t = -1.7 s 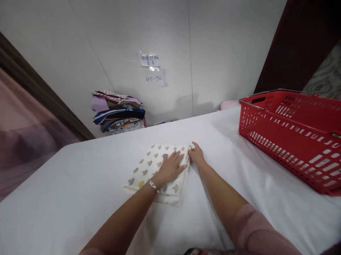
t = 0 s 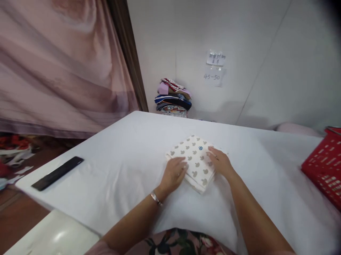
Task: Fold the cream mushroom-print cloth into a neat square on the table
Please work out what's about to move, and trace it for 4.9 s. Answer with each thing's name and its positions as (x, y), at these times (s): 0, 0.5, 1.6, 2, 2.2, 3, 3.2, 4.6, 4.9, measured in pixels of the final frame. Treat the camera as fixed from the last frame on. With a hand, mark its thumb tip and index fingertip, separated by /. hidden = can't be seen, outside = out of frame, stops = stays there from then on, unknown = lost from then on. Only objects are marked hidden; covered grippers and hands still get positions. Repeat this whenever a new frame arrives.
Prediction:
cream mushroom-print cloth: (194, 160) (196, 160) (210, 170) (208, 170) (209, 169) (213, 167) stops
left hand: (184, 170)/(187, 164) (167, 156)/(170, 154) (191, 197)/(194, 198) (192, 175)/(193, 175) (195, 174)/(195, 174) (205, 173)/(203, 171) (204, 176)/(201, 174) (187, 155)/(187, 145) (186, 149)/(187, 146)
right hand: (209, 155)/(206, 150) (196, 174)/(192, 175) (248, 196)/(236, 184) (215, 170)/(213, 160) (214, 166)/(216, 158) (227, 159)/(235, 158) (227, 159)/(234, 157) (199, 207)/(193, 179) (199, 207)/(193, 182)

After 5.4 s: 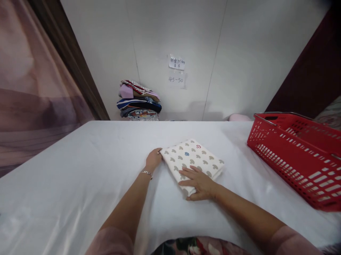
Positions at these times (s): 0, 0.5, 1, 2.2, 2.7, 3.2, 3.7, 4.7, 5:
cream mushroom-print cloth: (192, 163) (192, 165) (190, 167) (178, 163) (178, 165) (181, 165) (180, 166) (176, 167) (176, 167)
left hand: (159, 154)/(162, 149) (181, 165)/(180, 157) (180, 166)/(180, 157) (164, 154)/(163, 147) (178, 173)/(179, 162) (189, 187)/(190, 176) (177, 183)/(183, 176) (161, 181)/(168, 180) (155, 182)/(163, 181)
right hand: (188, 201)/(179, 184) (185, 164)/(180, 156) (182, 152)/(183, 144) (196, 172)/(197, 176) (202, 174)/(198, 170) (207, 183)/(202, 175) (202, 186)/(198, 183) (189, 191)/(187, 188) (190, 192)/(185, 189)

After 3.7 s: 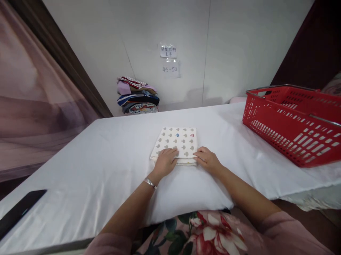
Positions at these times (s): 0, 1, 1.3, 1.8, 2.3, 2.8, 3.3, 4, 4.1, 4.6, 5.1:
cream mushroom-print cloth: (176, 145) (173, 146) (173, 146) (172, 145) (173, 146) (173, 146) (174, 147) (176, 148) (176, 148) (179, 154) (180, 158)
left hand: (176, 158)/(180, 153) (162, 158)/(168, 156) (157, 159)/(163, 157) (160, 162)/(163, 159) (162, 163)/(164, 159) (164, 163)/(165, 161) (164, 159)/(163, 163) (163, 159)/(162, 163) (163, 159)/(162, 163) (155, 154)/(156, 156) (157, 153)/(147, 148)
right hand: (196, 158)/(193, 156) (185, 162)/(184, 161) (186, 163)/(183, 162) (188, 163)/(183, 161) (185, 166)/(182, 161) (191, 165)/(183, 163) (166, 141)/(163, 136) (166, 136)/(167, 131) (171, 133)/(172, 129) (185, 134)/(192, 134) (193, 142)/(197, 144)

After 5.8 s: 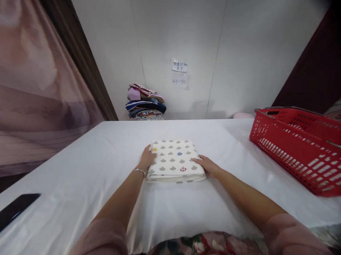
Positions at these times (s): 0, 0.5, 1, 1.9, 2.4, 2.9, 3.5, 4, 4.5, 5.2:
left hand: (154, 154)/(151, 143) (164, 171)/(166, 162) (168, 181)/(170, 172) (182, 170)/(185, 168) (188, 175)/(191, 178) (195, 173)/(199, 172) (201, 173)/(202, 172) (203, 175)/(203, 174) (202, 175)/(201, 175) (206, 180)/(204, 181)
right hand: (193, 159)/(193, 157) (197, 169)/(193, 158) (204, 175)/(200, 168) (204, 175)/(199, 169) (204, 173)/(199, 169) (203, 173)/(199, 169) (206, 174)/(200, 166) (204, 160)/(200, 159) (188, 141)/(187, 141) (188, 141)/(187, 143)

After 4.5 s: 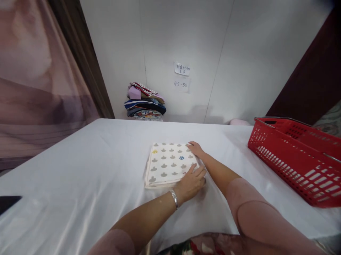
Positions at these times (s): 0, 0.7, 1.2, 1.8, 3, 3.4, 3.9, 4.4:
left hand: (204, 181)/(203, 181) (207, 187)/(205, 187) (206, 190)/(205, 190) (151, 188)/(158, 179) (153, 168)/(148, 174) (156, 162)/(150, 169) (153, 159)/(149, 163) (158, 162)/(154, 166)
right hand: (188, 145)/(188, 144) (188, 145)/(187, 147) (185, 160)/(182, 155) (190, 188)/(183, 176) (189, 193)/(180, 181) (188, 195)/(179, 182) (189, 193)/(180, 182) (197, 161)/(198, 151)

